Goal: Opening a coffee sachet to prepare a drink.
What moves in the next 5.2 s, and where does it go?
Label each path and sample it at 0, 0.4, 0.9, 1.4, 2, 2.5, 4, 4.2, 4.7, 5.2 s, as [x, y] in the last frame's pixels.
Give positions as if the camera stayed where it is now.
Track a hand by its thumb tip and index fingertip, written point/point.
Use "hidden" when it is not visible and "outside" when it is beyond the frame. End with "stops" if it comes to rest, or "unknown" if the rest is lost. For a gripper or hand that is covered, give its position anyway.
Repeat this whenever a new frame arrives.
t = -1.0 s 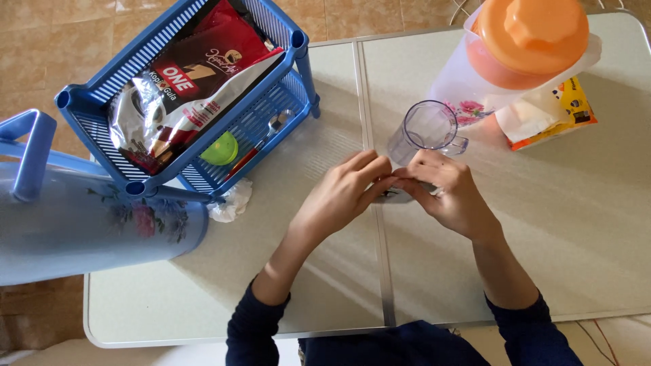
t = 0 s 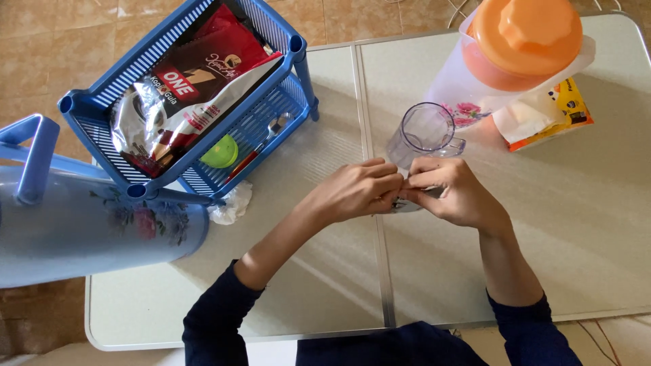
small coffee sachet: [406, 202] [412, 187] [412, 201] [398, 178] [414, 209] [412, 197] [388, 183] [399, 196] [400, 207] [399, 202]
left hand: [394, 191]/[397, 185] [397, 182]/[389, 177] [353, 166]/[339, 177] [399, 184]/[395, 161] [408, 215]/[403, 202] [406, 220]/[404, 209] [382, 177]/[386, 167] [396, 182]/[391, 171] [397, 191]/[393, 178] [393, 189]/[387, 185]
right hand: [405, 197]/[407, 188] [402, 185]/[405, 178] [432, 178]/[424, 167] [413, 172]/[412, 159] [419, 205]/[419, 194] [422, 217]/[423, 206] [400, 177]/[405, 154] [402, 183]/[402, 170] [407, 193]/[403, 184] [404, 193]/[406, 188]

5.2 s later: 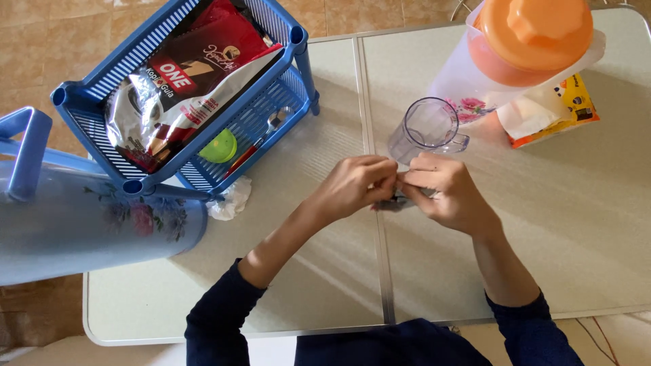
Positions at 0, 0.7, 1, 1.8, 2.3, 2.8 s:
small coffee sachet: [397, 200] [394, 200] [398, 216] [392, 198] [391, 199] [392, 161]
left hand: [391, 187]/[384, 183] [400, 185]/[398, 178] [401, 191]/[402, 182] [386, 172]/[383, 160] [384, 181]/[382, 170] [389, 160]/[380, 167]
right hand: [402, 190]/[404, 186] [403, 190]/[399, 179] [403, 194]/[402, 192] [394, 174]/[393, 170] [392, 181]/[390, 175] [393, 163]/[391, 155]

